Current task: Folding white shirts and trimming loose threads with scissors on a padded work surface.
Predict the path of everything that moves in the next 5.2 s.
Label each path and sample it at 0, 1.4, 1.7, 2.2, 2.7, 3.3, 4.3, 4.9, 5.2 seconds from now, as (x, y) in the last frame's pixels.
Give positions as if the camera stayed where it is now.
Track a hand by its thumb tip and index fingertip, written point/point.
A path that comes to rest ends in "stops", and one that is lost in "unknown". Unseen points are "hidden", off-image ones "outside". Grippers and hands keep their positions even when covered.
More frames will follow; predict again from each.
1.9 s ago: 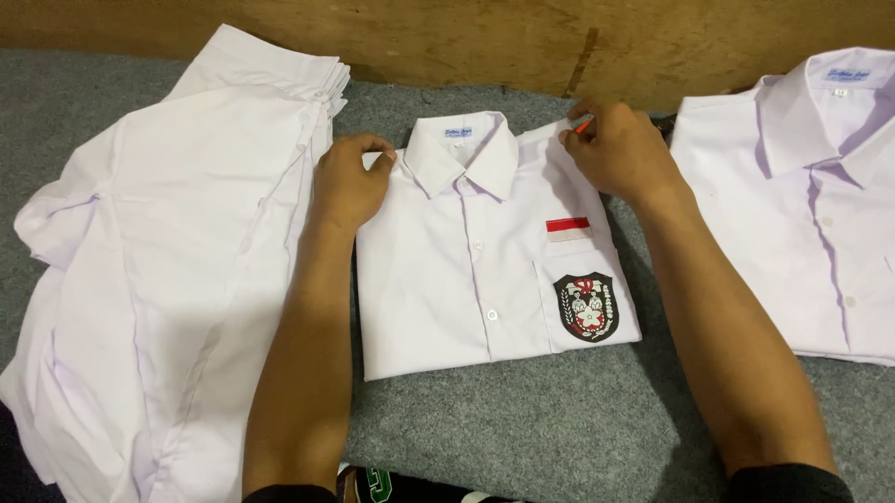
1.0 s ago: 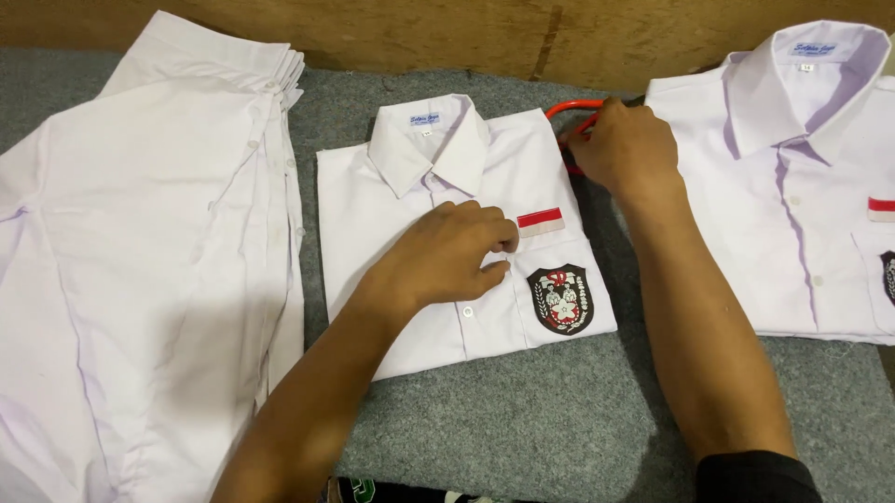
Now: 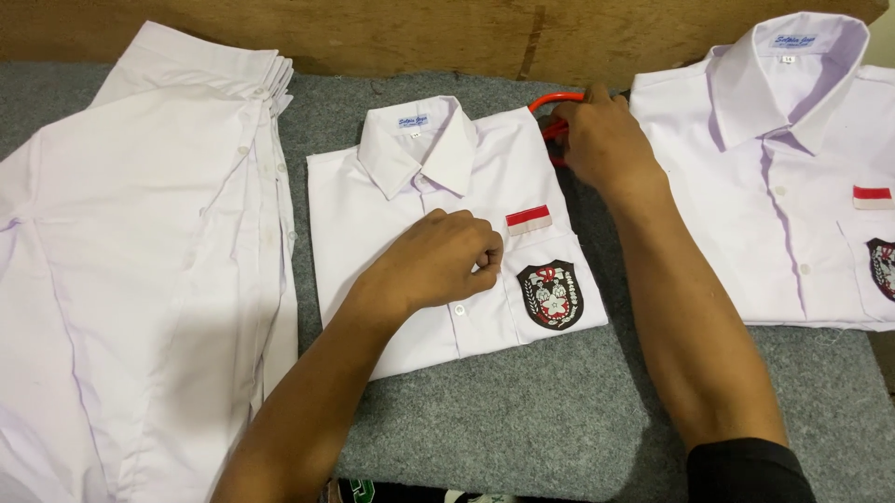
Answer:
red-handled scissors: (551, 130) (723, 90) (718, 105) (604, 184) (598, 189) (609, 179) (692, 167) (680, 171) (680, 170)
left hand: (487, 265)/(482, 274) (494, 267)/(490, 265) (494, 259)/(489, 274) (489, 264)/(487, 270) (489, 268)/(484, 278) (531, 302)/(535, 310) (560, 240)/(570, 235) (565, 228)/(561, 237) (564, 227)/(559, 234)
right hand: (576, 136)/(555, 119) outside/(843, 0) outside/(807, 17) (700, 86)/(640, 132) (676, 101)/(630, 144) (684, 106)/(644, 142) (788, 91)/(736, 120) (772, 92)/(720, 129) (773, 90)/(720, 132)

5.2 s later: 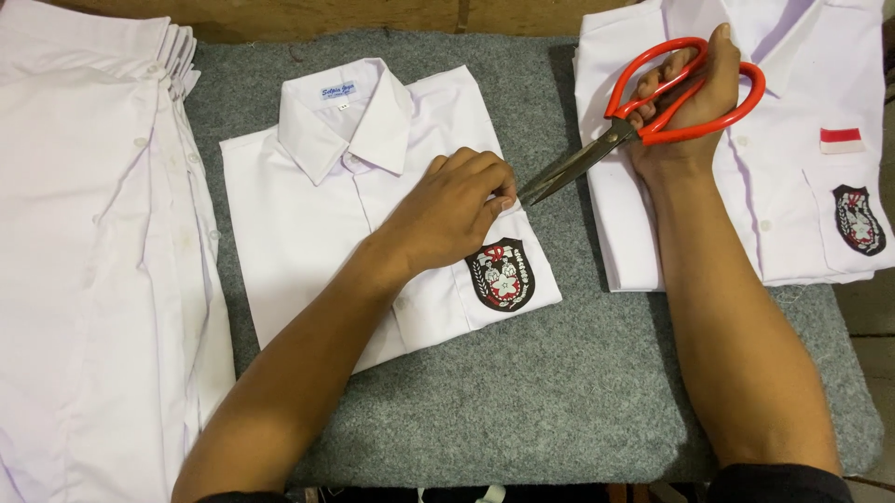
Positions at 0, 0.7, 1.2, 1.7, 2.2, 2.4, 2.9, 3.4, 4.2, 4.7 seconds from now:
red-handled scissors: (629, 126) (609, 134) (610, 133) (607, 133) (604, 134) (604, 135) (639, 123) (647, 120) (641, 135) (632, 134)
left hand: (508, 200)/(504, 208) (507, 199)/(507, 207) (502, 200)/(505, 210) (500, 200)/(506, 208) (504, 206)/(508, 213) (506, 205)/(507, 213) (509, 178)/(511, 192) (531, 215)/(538, 217) (527, 203)/(524, 213) (526, 223)/(524, 226)
right hand: (724, 26)/(670, 80) (698, 29)/(645, 86) (698, 27)/(648, 88) (697, 28)/(643, 90) (696, 27)/(642, 92) (696, 24)/(643, 92) (748, 22)/(684, 79) (771, 26)/(687, 68) (766, 29)/(662, 68) (760, 31)/(651, 67)

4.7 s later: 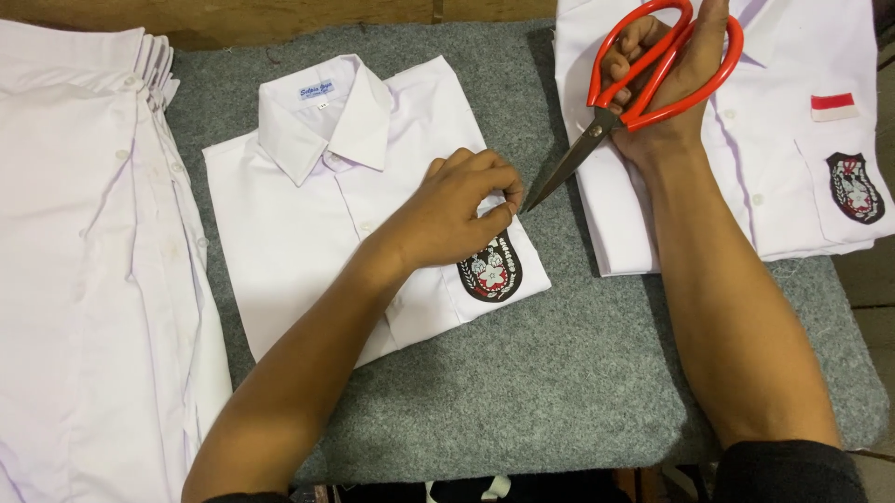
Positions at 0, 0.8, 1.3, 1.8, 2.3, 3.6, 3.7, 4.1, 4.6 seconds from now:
left hand: (511, 210)/(509, 214) (507, 209)/(510, 213) (507, 199)/(510, 209) (507, 193)/(513, 202) (506, 191)/(509, 198) (503, 185)/(509, 199) (503, 185)/(509, 199) (500, 182)/(507, 196) (495, 184)/(502, 197)
right hand: outside/(628, 42) outside/(630, 34) outside/(630, 39) outside/(630, 49) outside/(634, 52) (690, 0)/(640, 65) (690, 1)/(639, 64) (686, 5)/(641, 66) (677, 16)/(641, 65)

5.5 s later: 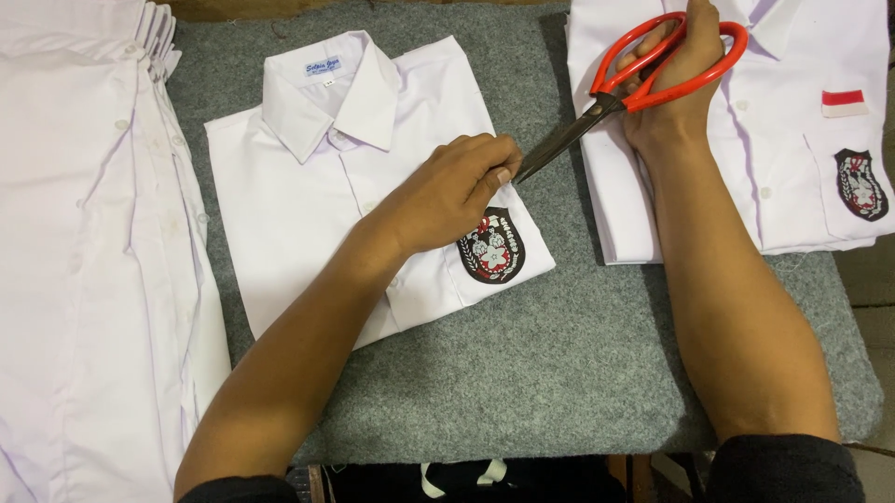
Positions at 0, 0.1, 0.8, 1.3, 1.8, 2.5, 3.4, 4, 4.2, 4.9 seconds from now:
red-handled scissors: (617, 98) (616, 98) (612, 99) (611, 100) (611, 101) (624, 99) (622, 95) (612, 100) (608, 101) (642, 87)
left hand: (501, 169)/(500, 184) (499, 170)/(498, 185) (499, 170)/(500, 186) (500, 170)/(499, 187) (500, 171)/(501, 186) (504, 170)/(510, 186) (504, 169)/(510, 187) (504, 169)/(508, 187) (505, 169)/(507, 188) (576, 229)/(570, 244)
right hand: outside/(648, 54) outside/(649, 55) (686, 3)/(649, 55) (684, 3)/(649, 55) outside/(652, 55) outside/(662, 54) outside/(666, 54) outside/(663, 56) outside/(660, 55) outside/(675, 51)

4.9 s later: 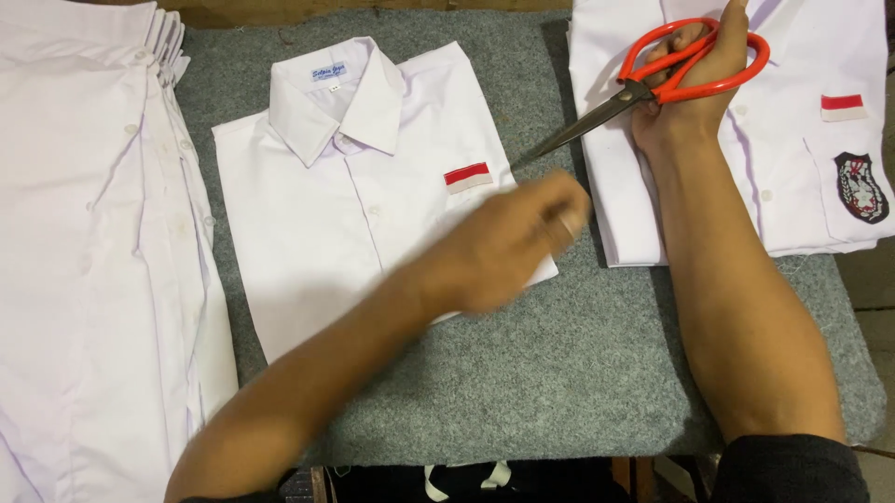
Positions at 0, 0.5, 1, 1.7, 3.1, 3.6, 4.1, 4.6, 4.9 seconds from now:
red-handled scissors: (645, 88) (640, 93) (639, 89) (574, 124) (609, 101) (559, 120) (562, 129) (567, 122) (567, 114)
left hand: (580, 228)/(574, 243) (629, 368)/(618, 357) (613, 401)/(641, 351) (471, 261)/(458, 162) (476, 220)/(476, 212) (453, 232)/(470, 226) (432, 217)/(445, 208) (435, 205)/(436, 211) (432, 201)/(436, 208)
right hand: outside/(678, 53) outside/(676, 54) outside/(673, 46) outside/(600, 75) outside/(631, 53) outside/(594, 76) outside/(598, 75) outside/(587, 46) outside/(606, 45)

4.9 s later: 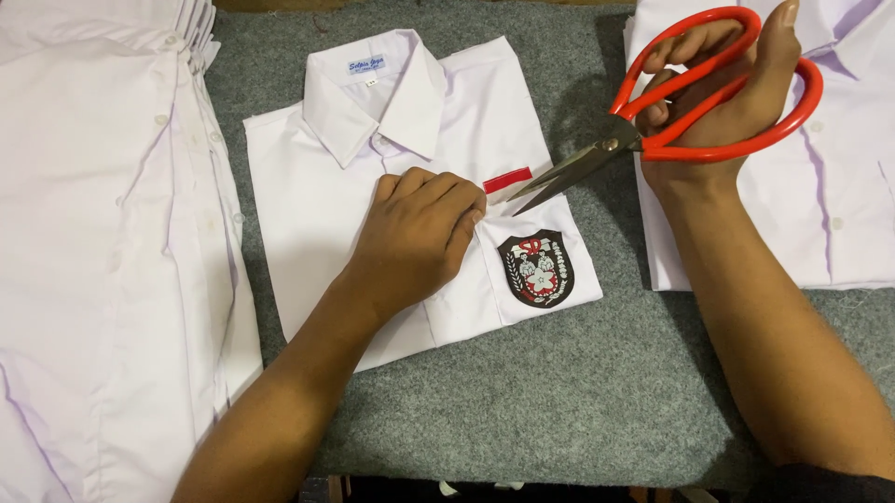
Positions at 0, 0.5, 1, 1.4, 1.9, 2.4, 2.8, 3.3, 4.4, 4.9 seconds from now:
red-handled scissors: (631, 131) (604, 142) (589, 145) (589, 143) (586, 145) (585, 144) (591, 138) (658, 104) (663, 111) (699, 81)
left hand: (470, 212)/(474, 219) (471, 211)/(474, 218) (470, 209)/(470, 216) (469, 208)/(470, 216) (467, 206)/(470, 215) (470, 208)/(471, 215) (464, 206)/(465, 214) (610, 362)/(648, 332) (601, 316)/(601, 219) (273, 143)/(236, 121)
right hand: (792, 4)/(681, 57) (727, 21)/(653, 96) (706, 29)/(639, 106) (712, 29)/(638, 105) (708, 31)/(635, 104) (708, 30)/(632, 103) (717, 27)/(644, 102) (778, 14)/(724, 65) (782, 3)/(718, 69) (799, 7)/(761, 34)

